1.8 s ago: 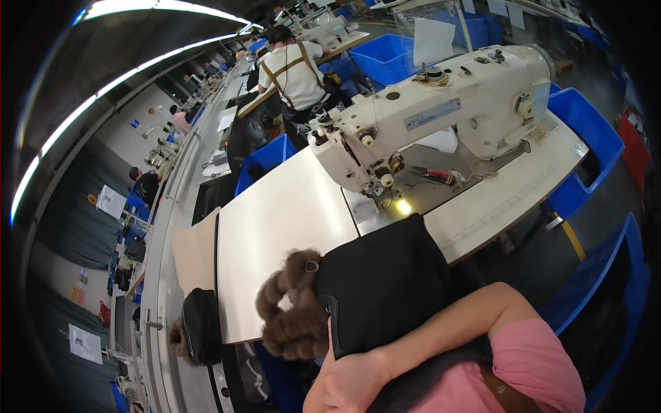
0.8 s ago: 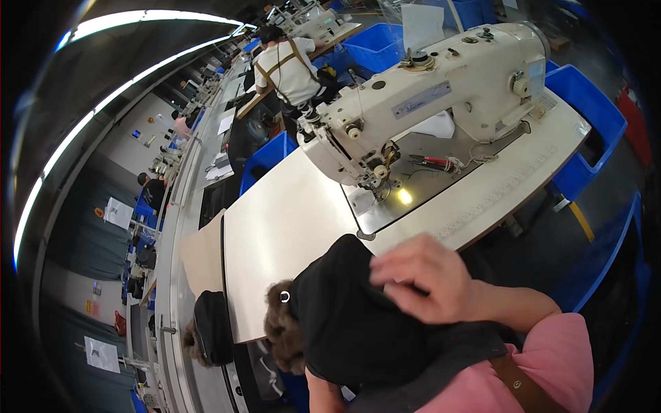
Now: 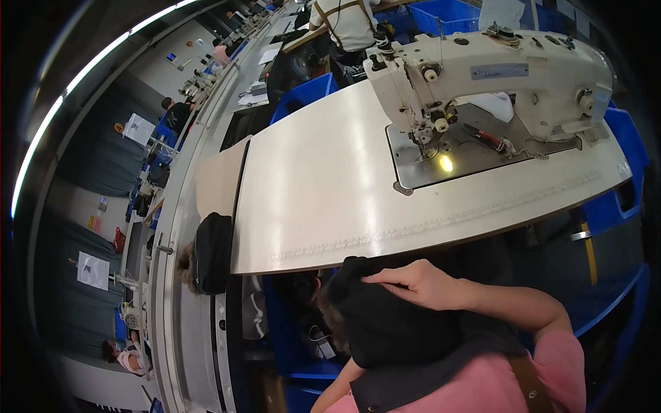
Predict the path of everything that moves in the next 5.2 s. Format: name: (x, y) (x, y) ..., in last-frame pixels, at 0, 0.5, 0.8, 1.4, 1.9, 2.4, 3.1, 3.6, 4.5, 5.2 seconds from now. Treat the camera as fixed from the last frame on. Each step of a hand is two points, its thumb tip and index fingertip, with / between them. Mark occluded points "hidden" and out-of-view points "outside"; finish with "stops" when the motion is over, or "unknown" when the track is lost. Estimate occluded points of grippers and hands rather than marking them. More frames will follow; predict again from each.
black bag with brown fur handles: (380, 315) (373, 313) (375, 315) (368, 316) (344, 312) (367, 308) (387, 323) (384, 329) (388, 330) (387, 322)
left hand: (406, 339)/(415, 331) (403, 333)/(413, 323) (408, 328)/(418, 317) (403, 324)/(411, 311) (357, 325)/(366, 315) (353, 311)/(359, 317) (402, 362)/(384, 328) (399, 362)/(394, 341) (397, 357)/(399, 343) (403, 370)/(401, 364)
right hand: (391, 288)/(368, 281) (405, 304)/(393, 297) (411, 317)/(408, 312) (362, 340)/(359, 325) (356, 338)/(376, 321) (398, 342)/(393, 335) (412, 350)/(416, 338) (420, 336)/(434, 334) (420, 362)/(442, 345) (438, 343)/(433, 336)

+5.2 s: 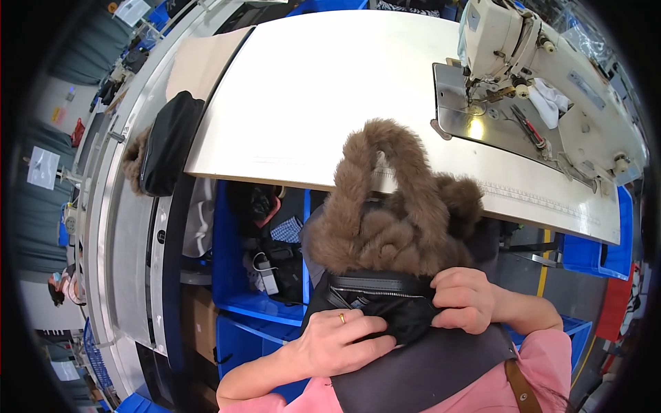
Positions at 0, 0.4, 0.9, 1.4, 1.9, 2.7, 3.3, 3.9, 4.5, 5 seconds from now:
black bag with brown fur handles: (380, 281) (378, 280) (373, 279) (379, 269) (375, 270) (372, 268) (359, 280) (352, 282) (343, 282) (342, 279)
left hand: (387, 344)/(391, 338) (389, 326)/(385, 317) (364, 329)/(366, 331) (381, 308)/(384, 288) (381, 317)/(385, 309) (373, 298)/(380, 291) (356, 310)/(359, 308) (368, 324)/(363, 318) (362, 317)/(358, 311) (356, 309)/(348, 305)
right hand: (434, 320)/(436, 312) (432, 316)/(433, 310) (412, 309)/(404, 299) (411, 306)/(411, 301) (408, 304)/(416, 301) (408, 302)/(406, 289) (391, 297)/(393, 287) (389, 288)/(384, 271) (387, 301)/(385, 292) (382, 305)/(382, 298)

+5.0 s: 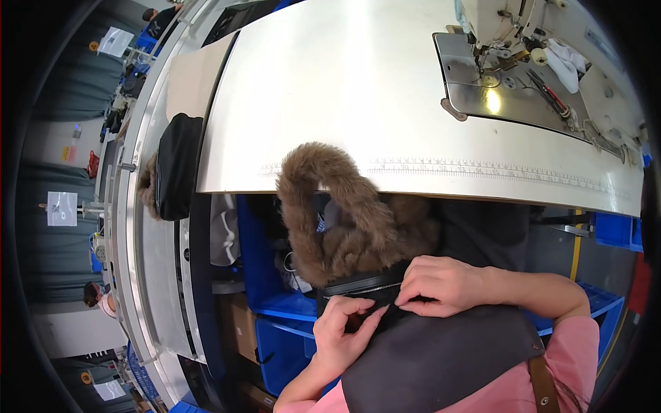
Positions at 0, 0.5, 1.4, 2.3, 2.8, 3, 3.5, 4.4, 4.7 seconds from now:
left hand: (383, 311)/(373, 309) (381, 313)/(381, 305) (381, 312)/(374, 303) (378, 305)/(378, 290) (382, 309)/(380, 299) (385, 312)/(381, 301) (394, 319)/(389, 302) (381, 309)/(380, 299) (383, 308)/(382, 293)
right hand: (409, 306)/(408, 300) (411, 304)/(405, 300) (400, 299)/(399, 293) (402, 298)/(402, 293) (407, 298)/(410, 289) (410, 302)/(413, 292) (414, 304)/(415, 290) (427, 306)/(425, 295) (426, 306)/(426, 296)

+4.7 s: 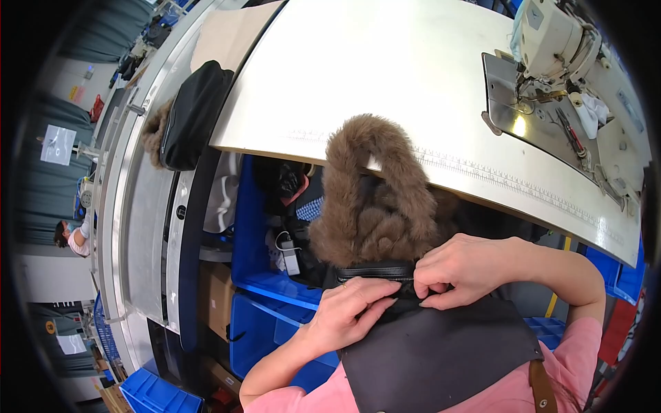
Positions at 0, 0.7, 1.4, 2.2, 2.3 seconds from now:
black bag with brown fur handles: (380, 272) (381, 267) (377, 269) (207, 58) (231, 58)
left hand: (388, 299)/(395, 283) (392, 308)/(396, 290) (389, 303)/(391, 298) (285, 143)/(286, 127) (324, 140)/(330, 127)
right hand: (434, 303)/(435, 293) (426, 297)/(426, 284) (417, 295)/(416, 282) (316, 133)/(330, 117) (349, 128)/(360, 116)

